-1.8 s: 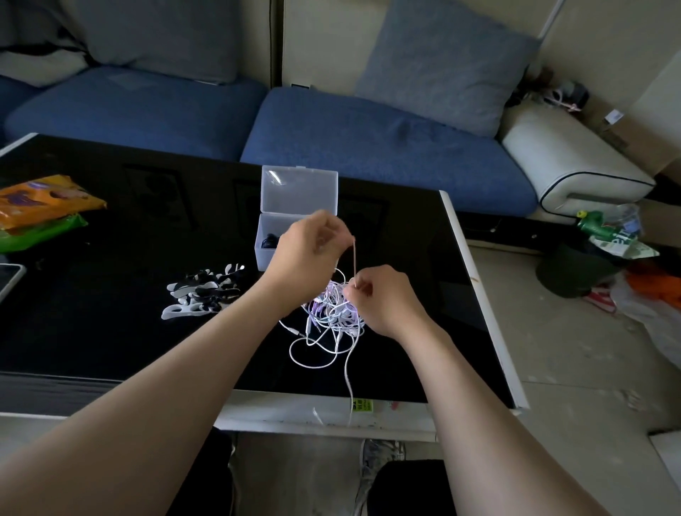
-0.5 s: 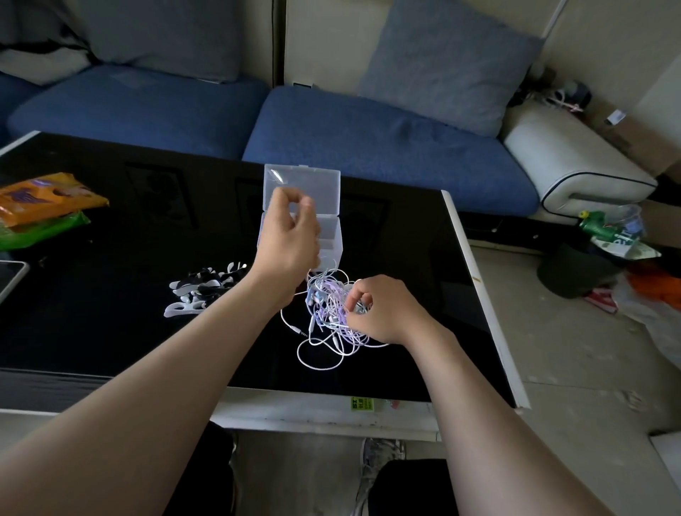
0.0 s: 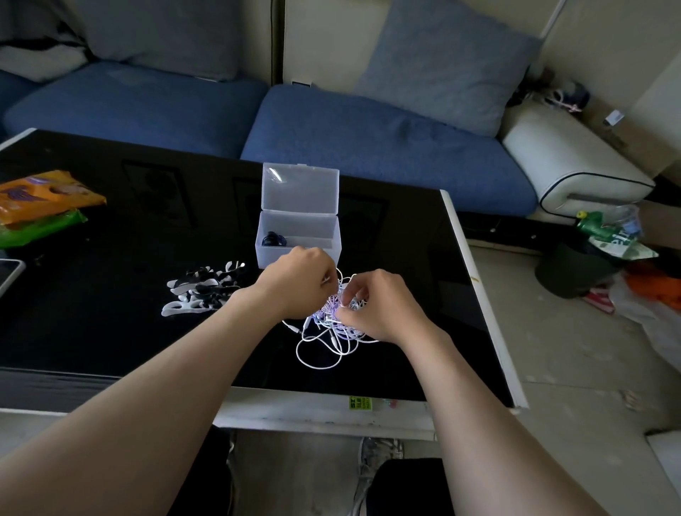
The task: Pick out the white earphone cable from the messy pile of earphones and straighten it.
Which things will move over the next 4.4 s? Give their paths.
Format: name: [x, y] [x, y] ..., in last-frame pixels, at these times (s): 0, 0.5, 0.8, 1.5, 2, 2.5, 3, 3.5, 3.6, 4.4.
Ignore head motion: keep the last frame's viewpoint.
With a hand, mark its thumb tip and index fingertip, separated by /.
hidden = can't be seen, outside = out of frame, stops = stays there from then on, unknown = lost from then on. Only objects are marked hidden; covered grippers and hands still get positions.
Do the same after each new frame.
white earphone cable: [325, 282] [324, 283] [326, 288] [329, 291] [275, 302] [261, 340] [252, 332] [326, 360] [333, 355] [370, 330]
tangled pile of earphones: [336, 317] [338, 309] [337, 314] [336, 317] [347, 311] [340, 313] [339, 316] [339, 316] [339, 317] [356, 302]
left hand: [330, 284]/[332, 295] [327, 269]/[320, 281] [339, 290]/[318, 298] [329, 287]/[336, 297] [307, 256]/[303, 271] [297, 335]/[291, 344] [288, 336]/[297, 335] [319, 352]/[328, 346] [308, 334]/[311, 332] [322, 270]/[336, 264]
right hand: [340, 311]/[347, 308] [366, 301]/[351, 285] [369, 290]/[349, 294] [341, 296]/[343, 288] [392, 305]/[376, 287] [370, 317]/[373, 304] [366, 291]/[354, 285] [344, 308]/[336, 313] [358, 311]/[344, 307] [360, 240]/[352, 245]

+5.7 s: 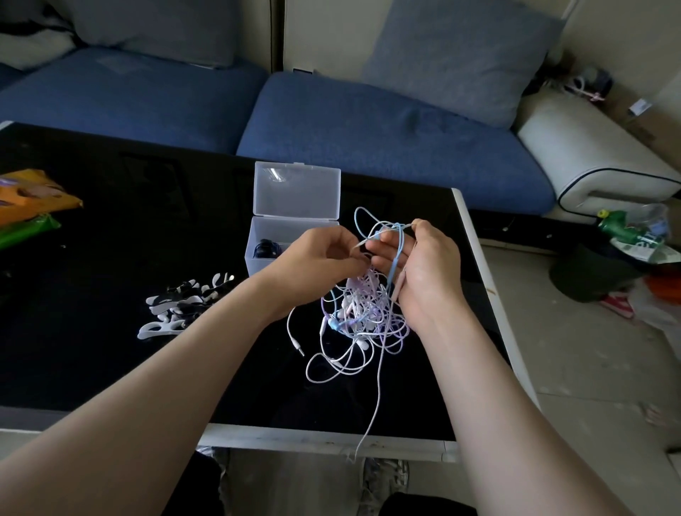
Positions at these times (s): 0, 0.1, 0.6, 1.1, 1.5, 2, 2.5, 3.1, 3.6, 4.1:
white earphone cable: [398, 289] [399, 290] [395, 297] [423, 290] [409, 316] [412, 314] [389, 306] [392, 310] [378, 326] [378, 326]
tangled pile of earphones: [364, 311] [361, 309] [331, 319] [336, 322] [340, 323] [341, 325] [337, 313] [351, 311] [342, 305] [344, 304]
left hand: [359, 271]/[357, 262] [354, 263]/[355, 253] [308, 265]/[339, 278] [292, 276]/[317, 274] [296, 288]/[333, 292] [343, 289]/[339, 295] [337, 235]/[332, 239] [317, 243]/[322, 268] [314, 227]/[330, 244] [317, 243]/[337, 249]
right hand: [418, 225]/[403, 223] [423, 228]/[407, 223] [415, 239]/[400, 239] [382, 256]/[403, 269] [403, 260]/[384, 270] [375, 249]/[369, 253] [392, 230]/[380, 243] [380, 229]/[372, 244] [336, 252]/[346, 265] [343, 259]/[347, 275]

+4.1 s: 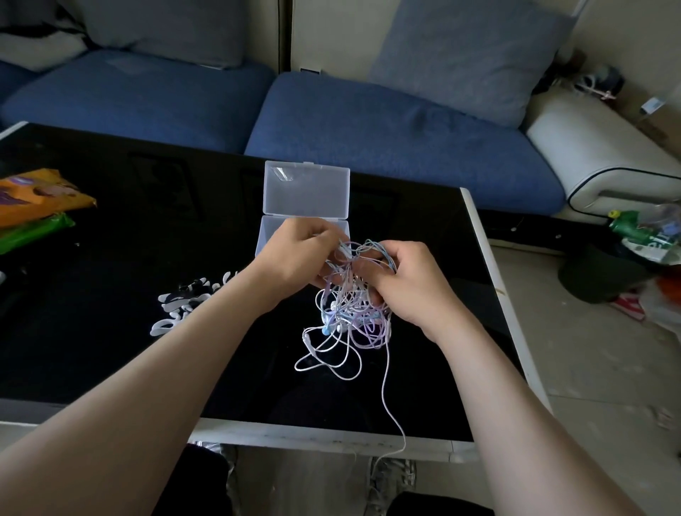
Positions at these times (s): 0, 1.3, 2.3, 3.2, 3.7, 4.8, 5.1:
white earphone cable: [388, 325] [388, 332] [387, 342] [397, 342] [393, 331] [381, 377] [383, 388]
tangled pile of earphones: [354, 303] [352, 300] [351, 310] [350, 307] [342, 316] [347, 336] [352, 340]
left hand: [328, 241]/[348, 248] [340, 267]/[341, 258] [346, 272]/[342, 254] [325, 237]/[320, 252] [324, 213]/[316, 250] [331, 278]/[334, 293] [310, 295]/[339, 297]
right hand: [354, 258]/[357, 274] [351, 261]/[356, 269] [359, 264]/[366, 274] [374, 265]/[367, 272] [376, 243]/[366, 250] [389, 350]/[368, 321] [386, 354]/[382, 346]

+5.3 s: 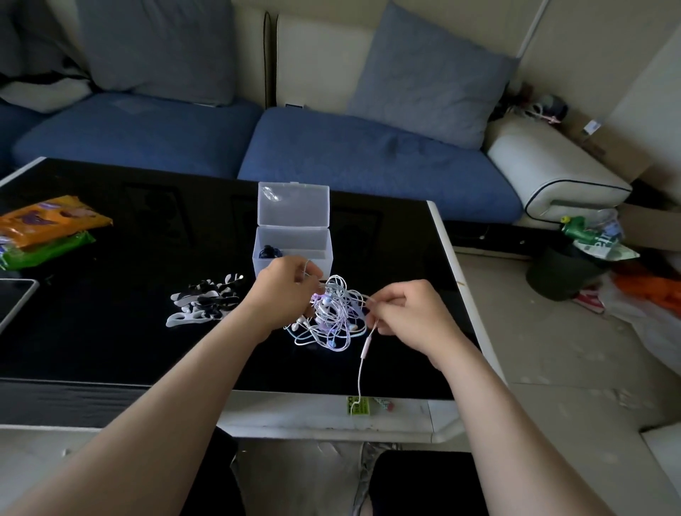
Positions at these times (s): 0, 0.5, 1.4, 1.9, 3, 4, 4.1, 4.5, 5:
white earphone cable: [368, 340] [403, 329] [390, 330] [391, 330] [411, 300] [412, 299] [412, 301] [399, 295] [412, 320]
tangled pile of earphones: [333, 315] [330, 311] [338, 310] [337, 313] [326, 310] [340, 320] [345, 328] stops
left hand: [310, 278]/[318, 278] [295, 262]/[296, 261] [331, 314]/[333, 278] [343, 277]/[347, 285] [297, 294]/[316, 288] [345, 286]/[364, 288] [338, 295]/[354, 294] [378, 318]/[382, 315] [349, 296]/[373, 295]
right hand: [372, 304]/[366, 307] [365, 279]/[361, 283] [369, 266]/[370, 283] [379, 263]/[380, 275] [457, 249]/[433, 249] [453, 259]/[434, 256] [449, 256]/[434, 248] [437, 248]/[422, 247] [393, 266]/[399, 252]

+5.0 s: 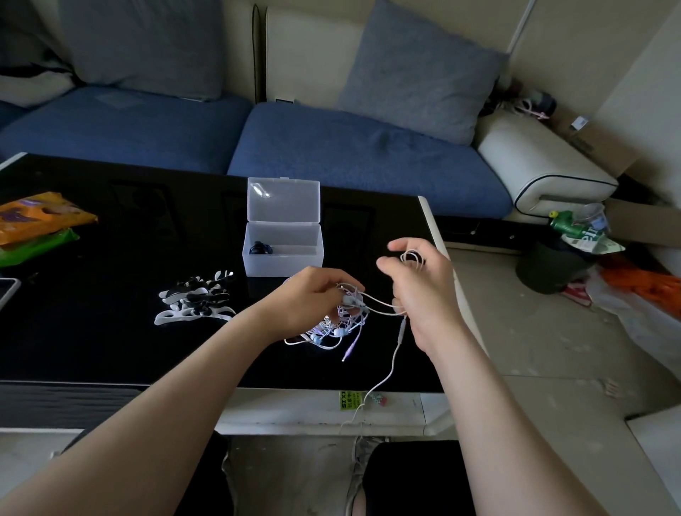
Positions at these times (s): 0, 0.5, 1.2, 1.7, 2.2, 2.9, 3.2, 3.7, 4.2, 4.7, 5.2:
white earphone cable: [402, 314] [393, 305] [375, 310] [384, 326] [387, 314] [381, 348] [386, 337] [379, 290] [389, 271] [346, 319] [352, 299]
tangled pile of earphones: [335, 319] [327, 317] [325, 323] [327, 319] [322, 316] [320, 316] [325, 318] [317, 316] [309, 320] stops
left hand: [339, 290]/[363, 289] [342, 277]/[352, 294] [321, 283]/[342, 275] [317, 276]/[340, 280] [323, 263]/[331, 282] [330, 323]/[357, 289] [335, 304]/[335, 317] [333, 272]/[305, 314] [335, 302]/[321, 320] [319, 267]/[332, 266] [317, 297]/[336, 305]
right hand: [382, 260]/[388, 246] [387, 278]/[382, 262] [333, 299]/[345, 311] [347, 286]/[342, 304] [370, 285]/[377, 297] [331, 305]/[331, 323] [347, 280]/[339, 290] [387, 270]/[367, 286] [400, 260]/[390, 268] [340, 326]/[343, 337] [351, 279]/[346, 297]

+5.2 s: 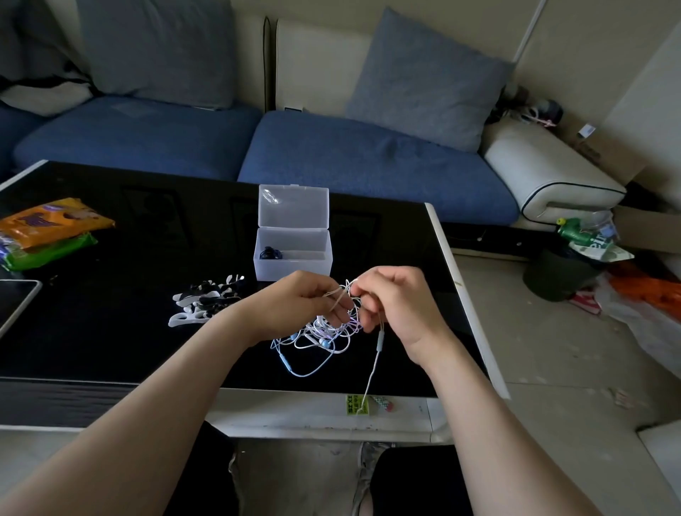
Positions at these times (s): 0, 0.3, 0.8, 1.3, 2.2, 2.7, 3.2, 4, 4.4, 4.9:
white earphone cable: [362, 303] [355, 281] [324, 298] [359, 293] [326, 293] [334, 290] [315, 282] [344, 285] [326, 280] [339, 287]
left hand: [327, 301]/[345, 309] [345, 274]/[350, 302] [319, 280]/[335, 276] [337, 303]/[345, 326] [321, 293]/[341, 283] [332, 287]/[348, 305] [312, 252]/[334, 269] [345, 277]/[368, 287] [320, 263]/[340, 268] [325, 285]/[340, 305]
right hand: [361, 283]/[356, 301] [364, 273]/[359, 280] [330, 326]/[317, 343] [372, 268]/[371, 266] [323, 313]/[335, 333] [348, 273]/[358, 284] [335, 332]/[322, 349] [363, 273]/[360, 304] [318, 320]/[316, 334] [357, 294]/[345, 308]

